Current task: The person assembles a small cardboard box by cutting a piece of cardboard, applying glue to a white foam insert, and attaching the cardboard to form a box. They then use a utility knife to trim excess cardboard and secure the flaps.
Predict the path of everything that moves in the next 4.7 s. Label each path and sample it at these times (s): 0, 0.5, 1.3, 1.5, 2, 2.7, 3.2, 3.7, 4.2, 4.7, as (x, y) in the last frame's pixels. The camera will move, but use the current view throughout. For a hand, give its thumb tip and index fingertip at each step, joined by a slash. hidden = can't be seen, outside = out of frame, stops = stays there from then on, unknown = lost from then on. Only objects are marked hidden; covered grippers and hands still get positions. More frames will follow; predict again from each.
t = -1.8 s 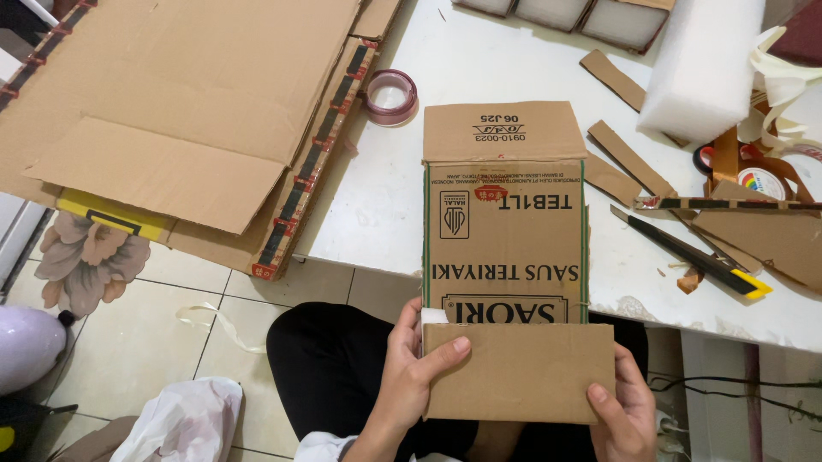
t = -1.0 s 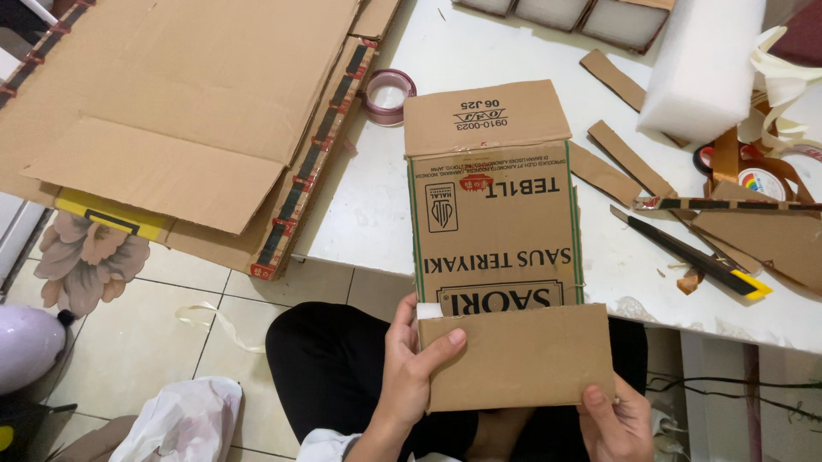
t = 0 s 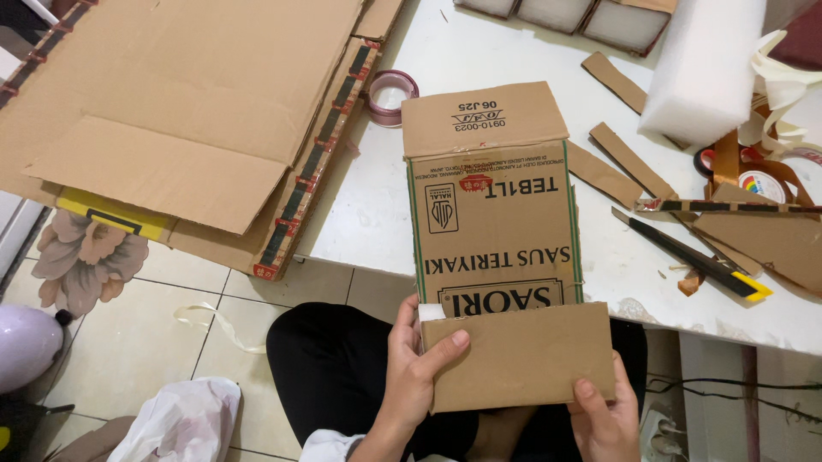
printed cardboard piece folded around white foam: (498, 254) (498, 254) (497, 253) (496, 256) (499, 257) (478, 262) (477, 260) (519, 265) (516, 254) (510, 227)
black and yellow utility knife: (695, 257) (695, 257) (695, 257) (695, 257) (695, 257) (695, 257) (681, 254) (678, 241) (665, 244) (588, 290)
left hand: (467, 340)/(447, 301) (468, 340)/(446, 303) (469, 342)/(446, 306) (467, 343)/(446, 307) (469, 350)/(447, 314) (442, 341)/(428, 308) (439, 346)/(424, 307) (463, 313)/(418, 257) (455, 279)/(427, 246) (447, 282)/(413, 243)
right hand: (584, 388)/(586, 354) (576, 385)/(590, 374) (574, 382)/(567, 337) (576, 384)/(567, 338) (548, 395)/(553, 354) (690, 289)/(703, 283) (680, 268)/(683, 250) (689, 264)/(692, 243) (680, 270)/(667, 254) (586, 313)/(582, 284)

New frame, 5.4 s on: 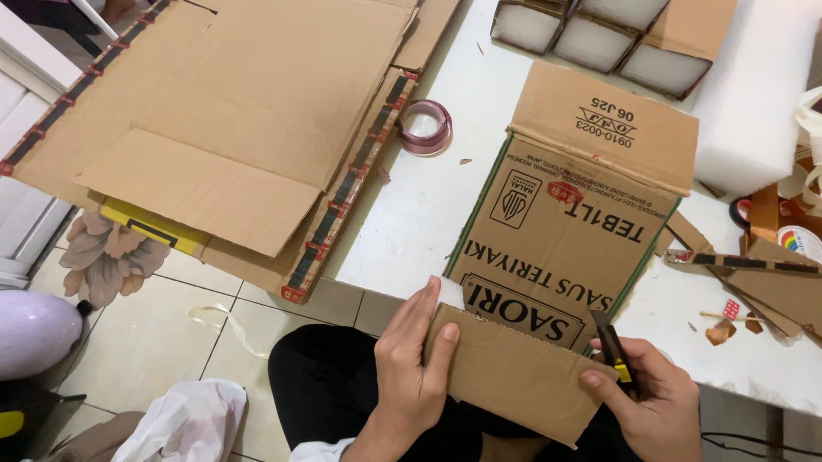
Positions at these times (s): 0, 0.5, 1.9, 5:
printed cardboard piece folded around white foam: (556, 267) (547, 256) (545, 222) hidden
black and yellow utility knife: (615, 355) (642, 330) (576, 246) hidden
left hand: (448, 332)/(438, 287) (451, 343)/(453, 333) (498, 327)/(509, 313) unknown
right hand: (588, 379)/(596, 354) (606, 352)/(620, 338) (620, 300)/(581, 241) unknown

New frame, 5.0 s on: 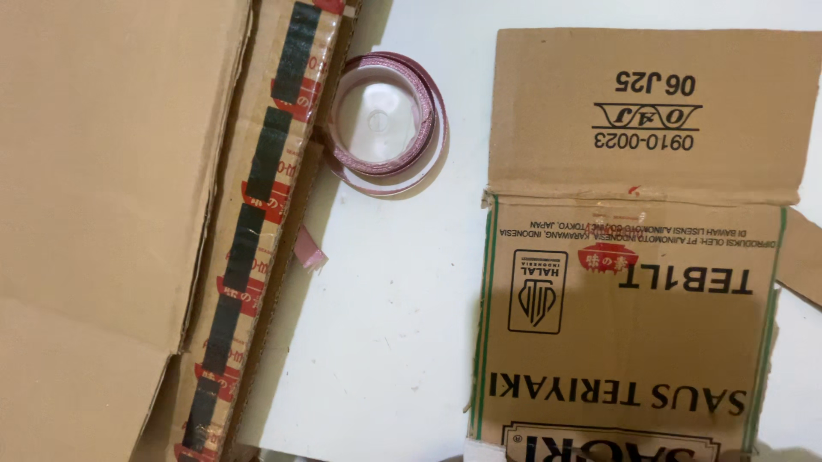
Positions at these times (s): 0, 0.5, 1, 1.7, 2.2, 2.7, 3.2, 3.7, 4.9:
printed cardboard piece folded around white foam: hidden hidden (596, 314) (656, 457) outside outside outside outside outside

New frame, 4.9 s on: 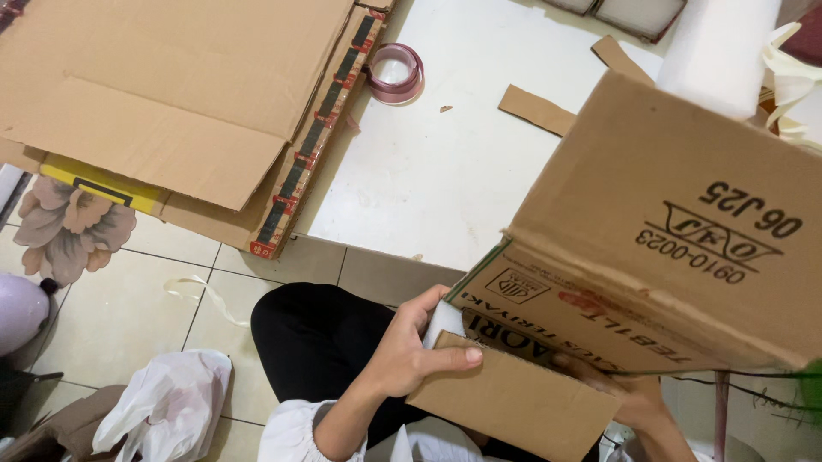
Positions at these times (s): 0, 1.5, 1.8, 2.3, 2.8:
printed cardboard piece folded around white foam: (597, 302) (530, 262) (543, 259) (567, 255) (574, 257)
left hand: (484, 359)/(477, 322) (473, 311)/(472, 311) (477, 310)/(485, 294) (485, 312)/(494, 287) (489, 315)/(500, 284)
right hand: (569, 375)/(573, 338) (590, 436)/(598, 346) (601, 427)/(605, 350) (617, 424)/(628, 341) (630, 432)/(652, 328)

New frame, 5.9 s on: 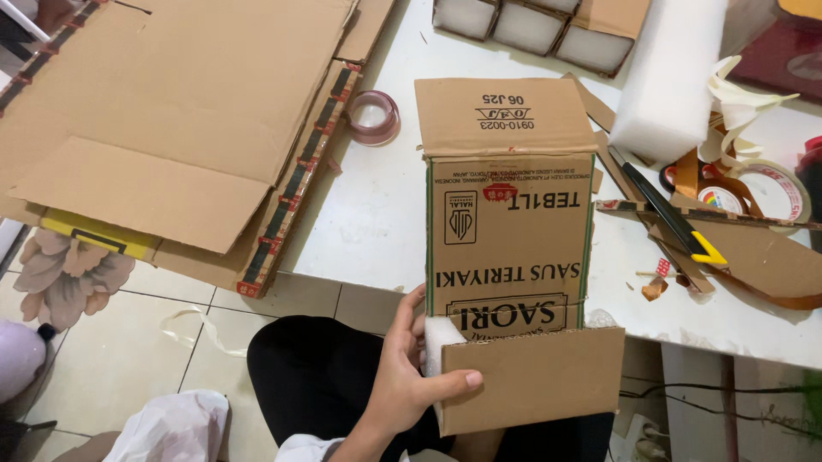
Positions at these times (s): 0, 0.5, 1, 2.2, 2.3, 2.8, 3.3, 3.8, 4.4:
printed cardboard piece folded around white foam: (511, 263) (484, 253) (572, 291) (587, 325) (587, 323) (573, 317) (555, 307) (550, 304) (545, 296)
white hot glue gun: hidden hidden (697, 393) (582, 413) (580, 414) (566, 425) (578, 396) stops
left hand: (480, 380)/(437, 290) (435, 372)/(429, 311) (462, 413)/(458, 329) (489, 454)/(490, 368) (490, 456)/(489, 366) (481, 452)/(482, 364) (474, 440)/(475, 355) (471, 434)/(474, 350) (473, 422)/(471, 342)

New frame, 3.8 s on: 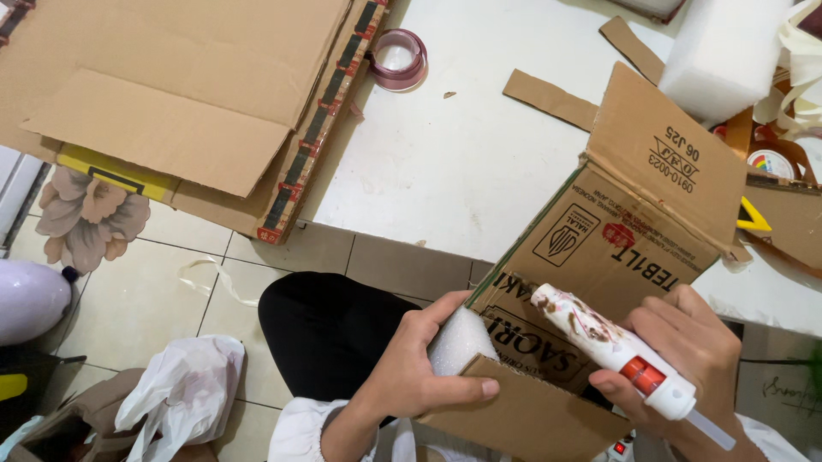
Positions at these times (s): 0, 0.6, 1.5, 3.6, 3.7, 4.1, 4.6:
printed cardboard piece folded around white foam: (591, 263) (586, 255) (588, 259) (696, 267) (678, 266) (610, 257) (592, 262)
left hand: (499, 390)/(501, 308) (501, 379)/(499, 300) (507, 382)/(503, 312) (594, 381)/(568, 318) (586, 378)/(565, 310) (549, 366)/(539, 304) (534, 353)/(519, 310)

